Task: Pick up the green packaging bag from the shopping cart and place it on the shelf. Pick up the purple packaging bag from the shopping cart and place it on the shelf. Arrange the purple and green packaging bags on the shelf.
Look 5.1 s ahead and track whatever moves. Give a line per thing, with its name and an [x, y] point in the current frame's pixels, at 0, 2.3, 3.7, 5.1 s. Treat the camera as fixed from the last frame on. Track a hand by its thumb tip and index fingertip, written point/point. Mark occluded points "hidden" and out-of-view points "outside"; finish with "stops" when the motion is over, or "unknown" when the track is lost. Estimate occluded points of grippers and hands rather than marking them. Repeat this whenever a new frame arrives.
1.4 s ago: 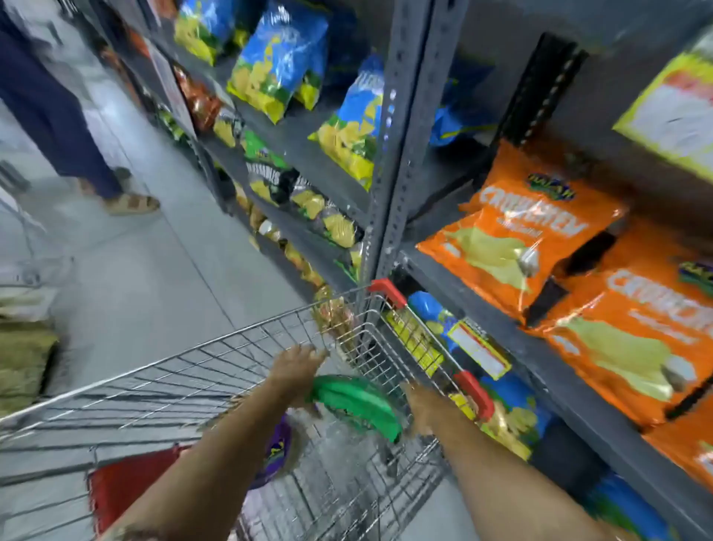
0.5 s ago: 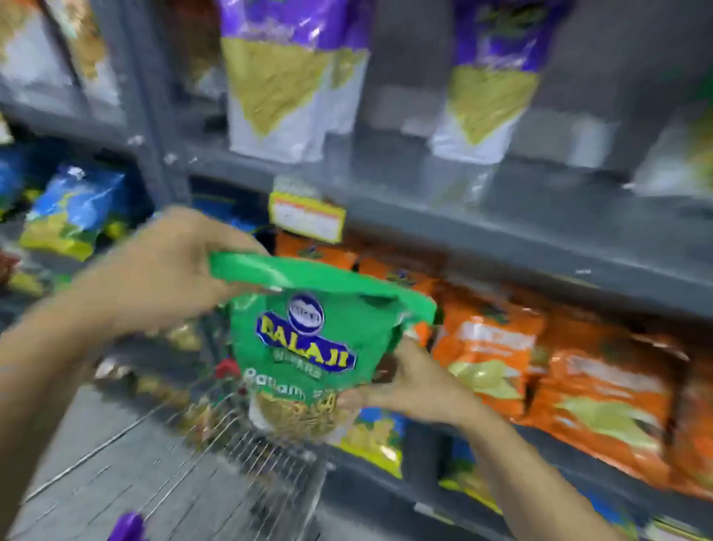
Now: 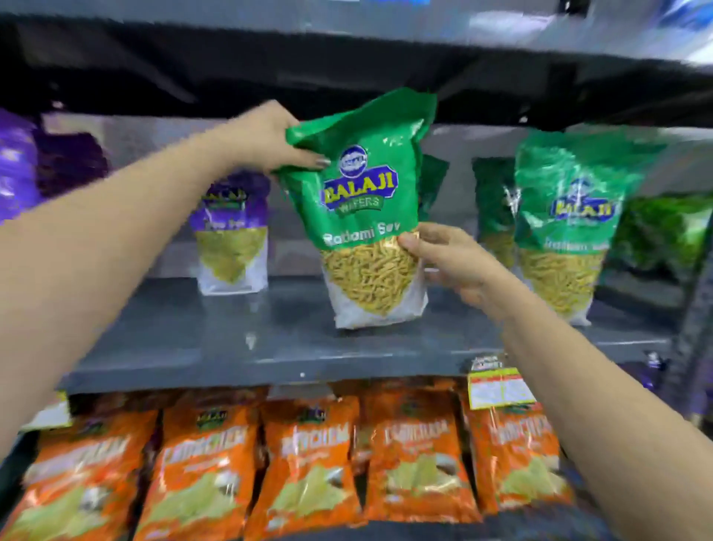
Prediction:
green Balaji Ratlami Sev bag: [365, 218] hidden [401, 228] [401, 228]
purple Balaji Aloo Sev bag: hidden outside [178, 240] [186, 238]
left hand: [322, 161]/[299, 167] outside [157, 265]/[160, 260] [180, 282]/[138, 239]
right hand: [399, 242]/[390, 244] outside [195, 274]/[215, 275] [219, 272]/[231, 251]

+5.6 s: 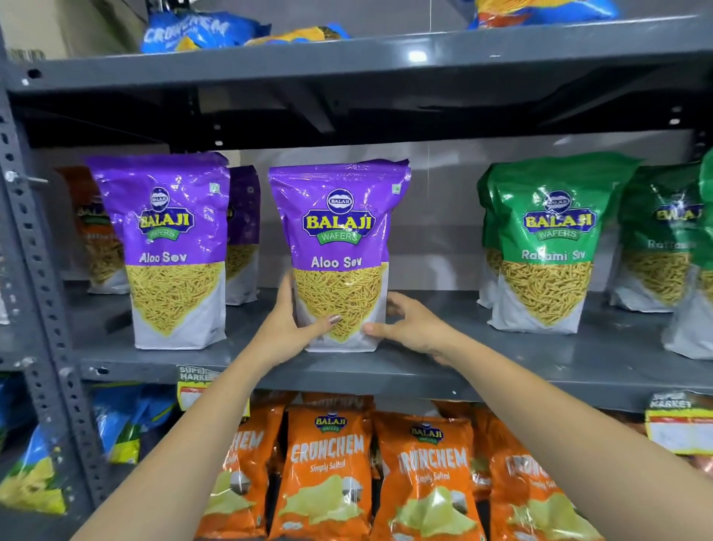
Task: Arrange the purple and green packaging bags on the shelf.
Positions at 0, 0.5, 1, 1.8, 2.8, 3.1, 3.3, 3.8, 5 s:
green Balaji Ratlami Sev bag: [548, 245] [548, 245] [548, 249] [561, 254] [572, 255] stops
left hand: [346, 315]/[305, 263] [499, 274]/[472, 269] [547, 299]/[513, 275] [553, 310]/[522, 279] [304, 310]/[276, 293] [319, 313]/[304, 282] [323, 311]/[311, 281] [155, 294]/[116, 266] [316, 284]/[302, 273]
right hand: [358, 329]/[367, 298] [578, 267]/[629, 244] [574, 308]/[576, 297] [598, 326]/[598, 315] [392, 311]/[415, 274] [348, 318]/[364, 297] [355, 318]/[374, 298] [249, 300]/[247, 277] [364, 296]/[399, 290]

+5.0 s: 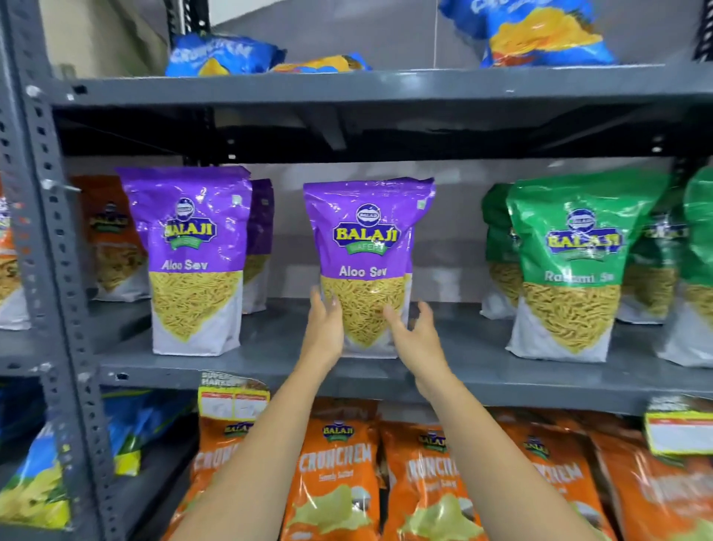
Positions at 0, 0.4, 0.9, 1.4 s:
left hand: [335, 293]/[319, 282] [341, 298]/[332, 287] [571, 302]/[524, 275] [586, 306]/[542, 297]
right hand: [383, 305]/[412, 299] [381, 306]/[395, 303] [657, 313]/[648, 297] [622, 339]/[608, 312]

